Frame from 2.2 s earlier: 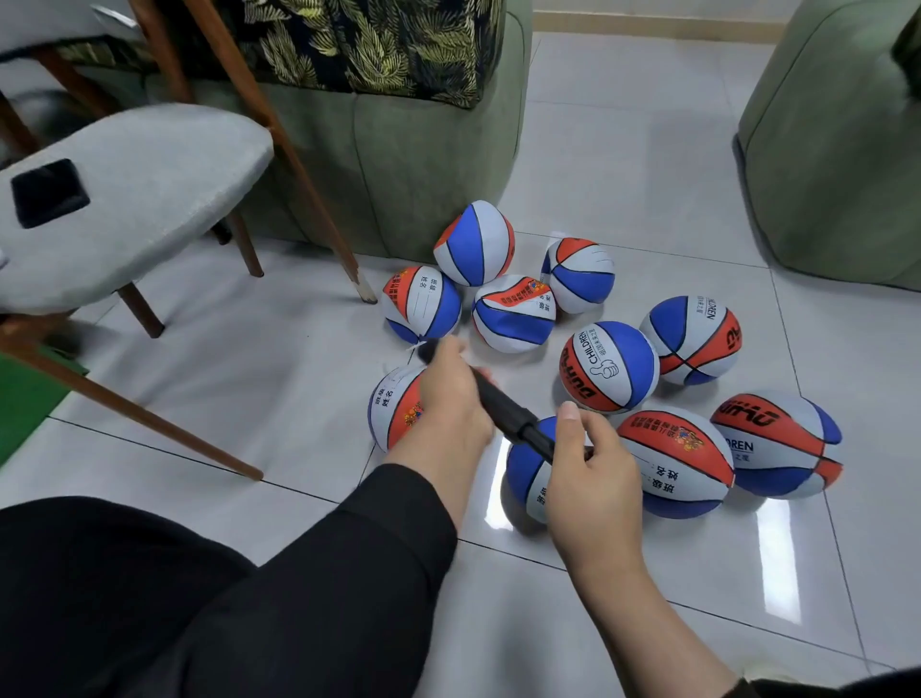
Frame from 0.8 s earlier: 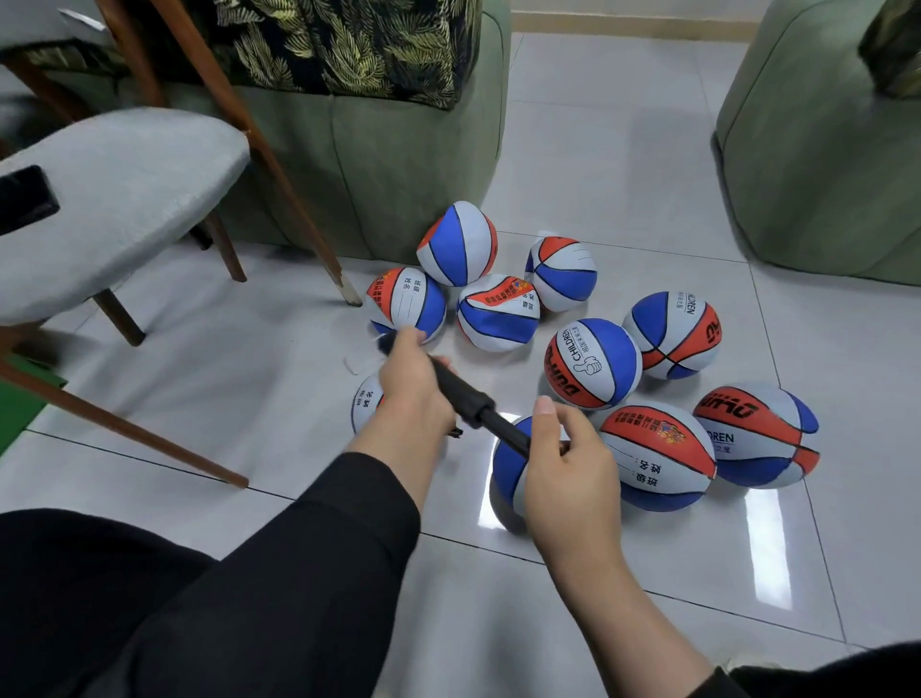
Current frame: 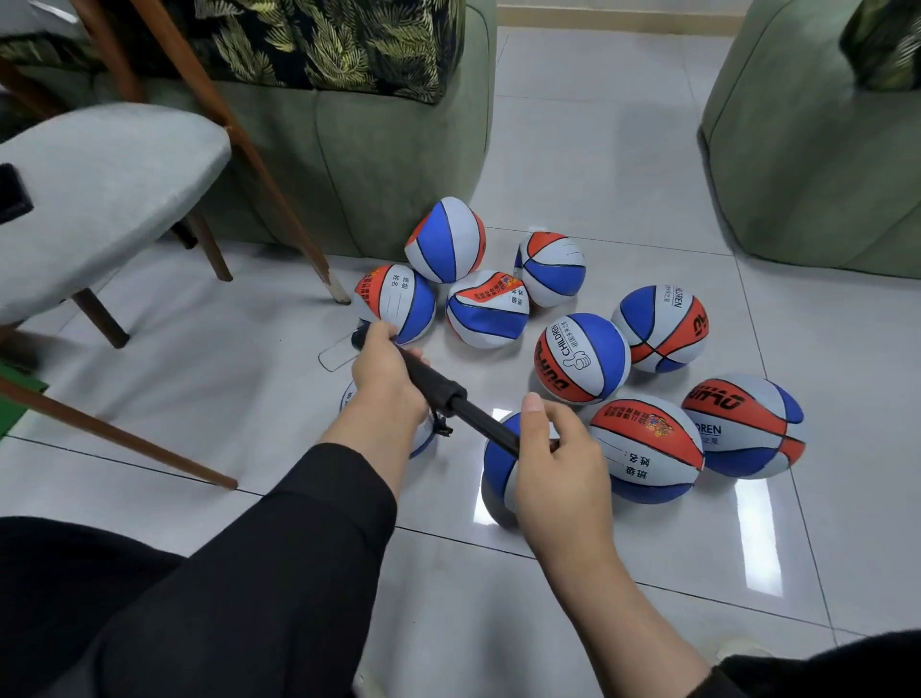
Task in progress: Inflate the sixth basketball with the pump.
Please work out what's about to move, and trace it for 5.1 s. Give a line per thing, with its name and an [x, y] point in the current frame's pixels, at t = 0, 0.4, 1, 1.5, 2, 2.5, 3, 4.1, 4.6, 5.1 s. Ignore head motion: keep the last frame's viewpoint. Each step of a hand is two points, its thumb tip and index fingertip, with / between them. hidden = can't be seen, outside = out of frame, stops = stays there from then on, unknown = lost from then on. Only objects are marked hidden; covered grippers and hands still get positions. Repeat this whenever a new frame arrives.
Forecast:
black hand pump with hose: [437, 389] [477, 402] [439, 383] [467, 400] [462, 397] [457, 408] [464, 401] [479, 402] [451, 389] [432, 346]
left hand: [409, 328]/[411, 340] [451, 342]/[461, 358] [409, 319]/[413, 332] [440, 340]/[446, 354] [432, 332]/[437, 350] [430, 345]/[436, 359] [436, 341]/[441, 357] [452, 343]/[464, 363] [437, 331]/[441, 353] [419, 285]/[426, 309]
right hand: [536, 394]/[519, 418] [535, 388]/[512, 414] [548, 395]/[526, 420] [524, 384]/[511, 414] [552, 391]/[527, 405] [522, 395]/[506, 430] [550, 391]/[525, 422] [543, 394]/[514, 415] [452, 431]/[453, 415] [438, 345]/[430, 364]

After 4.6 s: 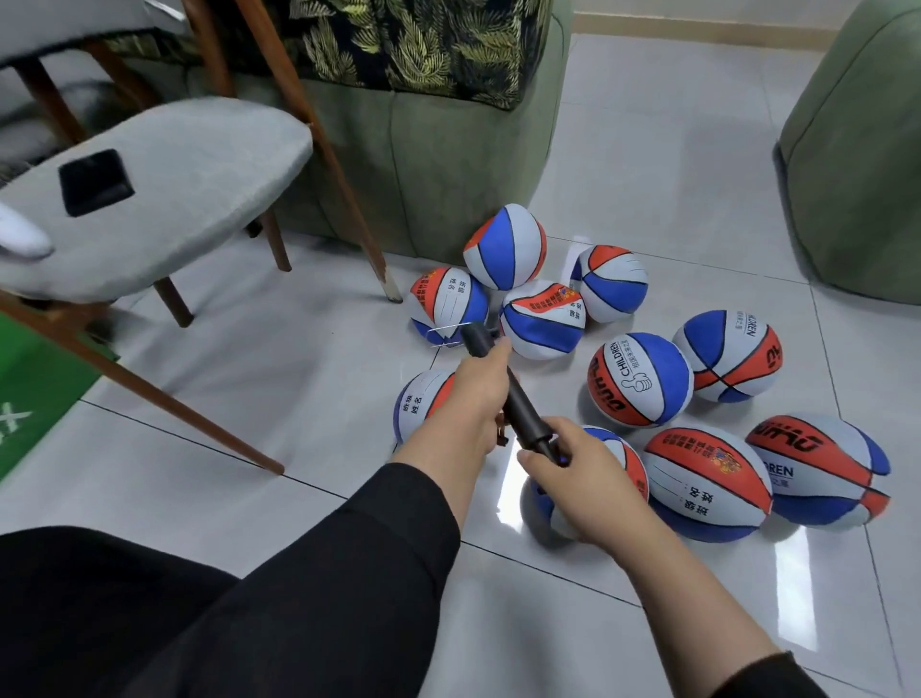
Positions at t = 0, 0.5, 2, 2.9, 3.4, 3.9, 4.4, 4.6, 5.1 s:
black hand pump with hose: [517, 403] [499, 356] [529, 369] [520, 362] [528, 379] [532, 411] [514, 395] [536, 405] [543, 406]
red, white and blue basketball: [433, 412] [433, 412] [451, 414] [454, 450] stops
left hand: [504, 341]/[506, 364] [489, 293]/[492, 317] [473, 429]/[439, 363] [501, 334]/[505, 365] [504, 344]/[515, 356] [540, 383]/[550, 400] [493, 350]/[495, 369] [522, 367]/[519, 378] [531, 367]/[520, 372]
right hand: [519, 447]/[520, 431] [511, 358]/[498, 376] [511, 371]/[512, 380] [512, 378]/[515, 381] [581, 361]/[575, 383] [574, 398]/[570, 410] [609, 394]/[601, 404] [613, 397]/[604, 407] [595, 407]/[580, 446]

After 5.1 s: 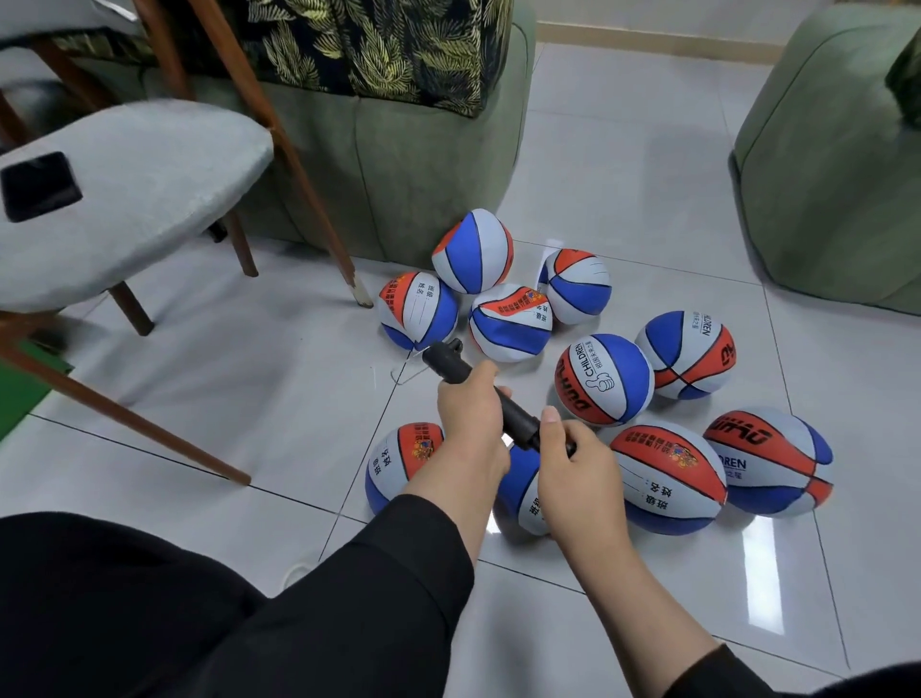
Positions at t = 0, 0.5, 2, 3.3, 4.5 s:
black hand pump with hose: [504, 407] [508, 417] [503, 429] [495, 425] [467, 406]
left hand: [493, 369]/[483, 375] [497, 388]/[496, 391] [495, 397]/[493, 402] [473, 386]/[477, 394] [436, 357]/[437, 366]
right hand: [552, 407]/[539, 446] [590, 412]/[554, 450] [580, 425]/[551, 475] [573, 413]/[540, 454] [587, 411]/[554, 444]

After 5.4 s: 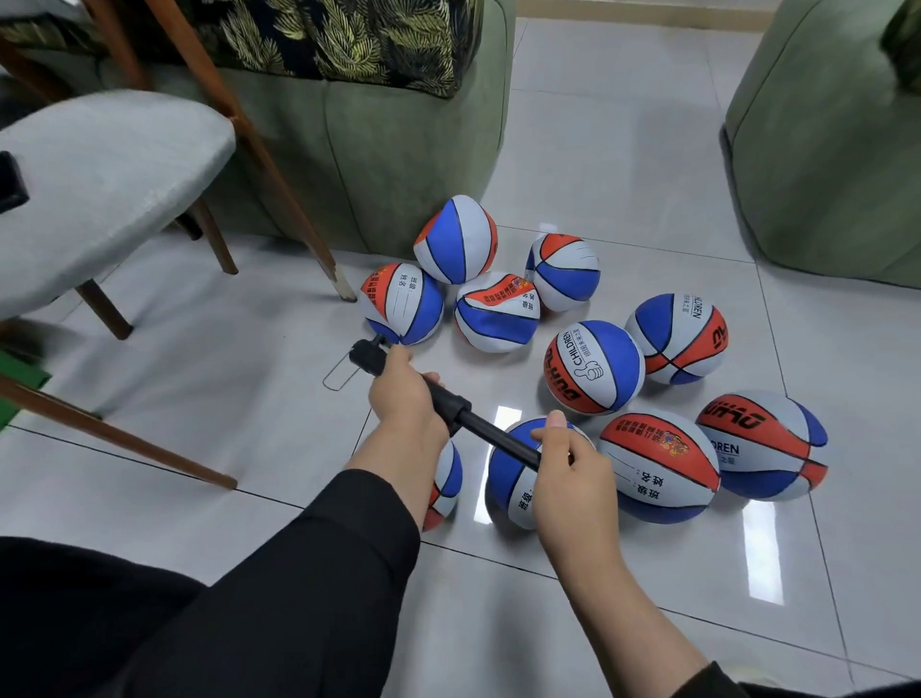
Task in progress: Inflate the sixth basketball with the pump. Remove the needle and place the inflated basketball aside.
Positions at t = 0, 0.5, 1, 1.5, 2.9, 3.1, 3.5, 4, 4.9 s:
black hand pump with hose: [443, 402] [476, 413] [453, 407] [476, 417] [448, 408] [466, 416] [412, 416] [406, 445] [373, 424]
red, white and blue basketball: [420, 479] [420, 479] [420, 479] [420, 479] [420, 479] [420, 479] [420, 479] [414, 446] [381, 427]
left hand: [416, 353]/[420, 362] [460, 374]/[465, 384] [424, 358]/[428, 368] [460, 375]/[469, 387] [419, 361]/[425, 369] [444, 370]/[451, 381] [410, 374]/[411, 387] [409, 407]/[408, 424] [375, 387]/[371, 406]
right hand: [559, 413]/[528, 446] [542, 404]/[516, 449] [568, 412]/[536, 426] [536, 409]/[516, 455] [555, 413]/[526, 435] [537, 409]/[519, 410] [490, 385]/[471, 390] [465, 428]/[460, 436] [413, 414]/[437, 423]

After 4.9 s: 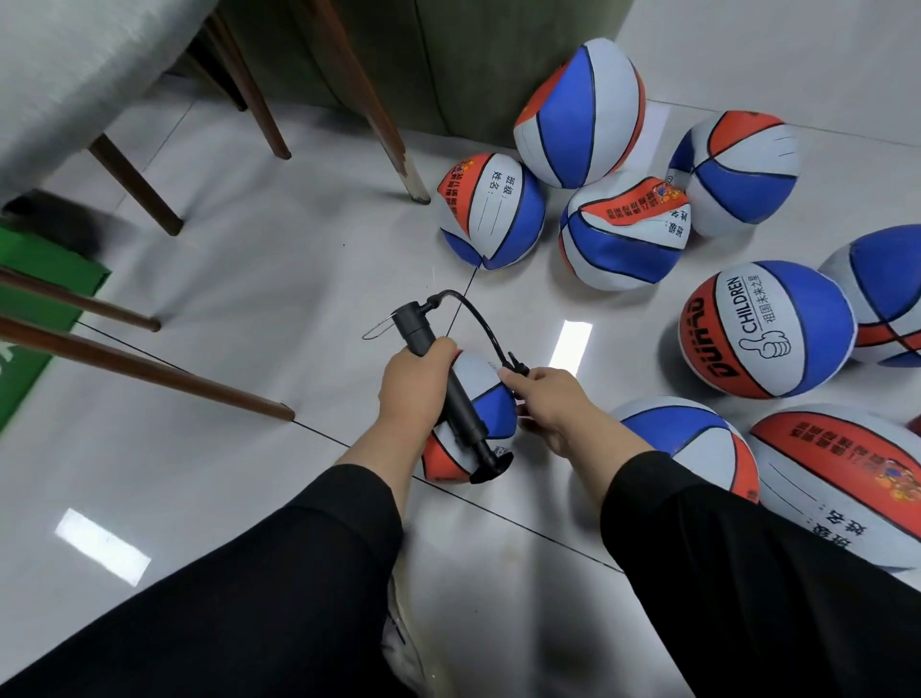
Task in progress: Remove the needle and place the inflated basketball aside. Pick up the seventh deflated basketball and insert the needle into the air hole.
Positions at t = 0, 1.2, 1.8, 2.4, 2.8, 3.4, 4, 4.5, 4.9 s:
black hand pump with hose: [449, 391] [431, 385] [741, 240] outside outside outside outside [706, 169] [669, 204]
red, white and blue basketball: [463, 419] [448, 414] [811, 249] outside outside outside outside stops
left hand: [454, 343]/[447, 366] [427, 335]/[429, 358] [750, 143]/[741, 187] outside outside outside outside [681, 88]/[684, 115] [623, 159]/[619, 236]
right hand: [498, 371]/[528, 389] [520, 365]/[501, 388] outside outside outside outside outside [881, 97]/[847, 105] [786, 93]/[785, 86]

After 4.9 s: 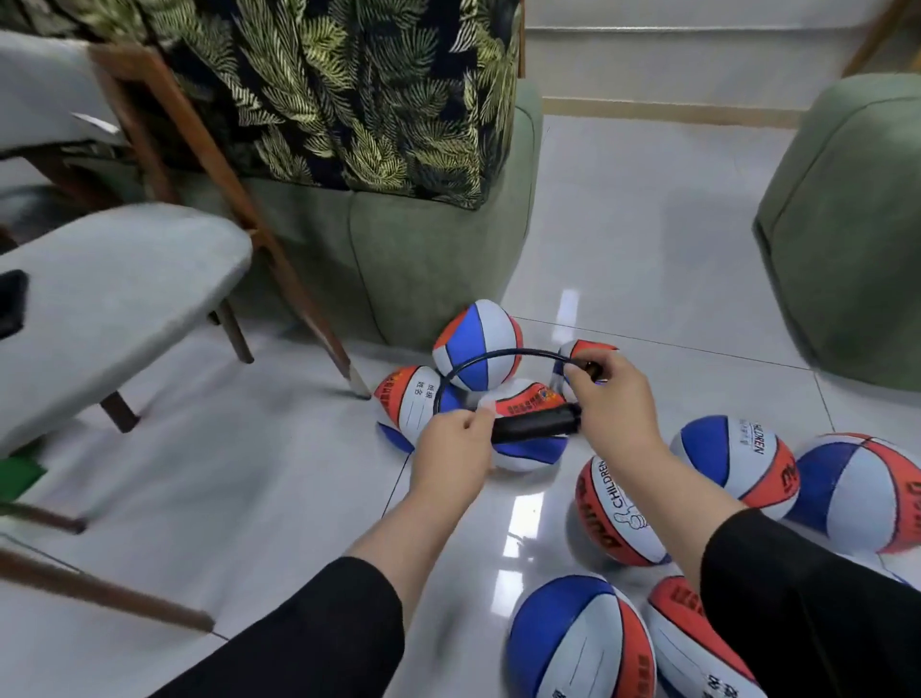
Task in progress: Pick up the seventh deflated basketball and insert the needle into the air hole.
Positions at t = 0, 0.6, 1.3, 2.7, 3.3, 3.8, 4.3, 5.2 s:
black hand pump with hose: [518, 426] [522, 486] [509, 469] [527, 478] [762, 645] [843, 697] [720, 584] [639, 644]
red, white and blue basketball: [414, 407] [414, 407] [418, 411] [434, 365] [547, 247] [545, 287] [538, 314] [453, 281]
left hand: [483, 399]/[488, 449] [477, 408]/[491, 428] [415, 427]/[390, 380] [419, 344]/[405, 354] [465, 198]/[461, 214] [501, 248]/[497, 224] [487, 277]/[515, 319] [356, 258]/[391, 293]
right hand: [572, 362]/[573, 356] [527, 398]/[537, 390] [515, 370]/[515, 383] [517, 342]/[526, 364] [843, 290]/[911, 317] [861, 368]/[876, 402] [783, 315]/[766, 333] [532, 364]/[578, 414]

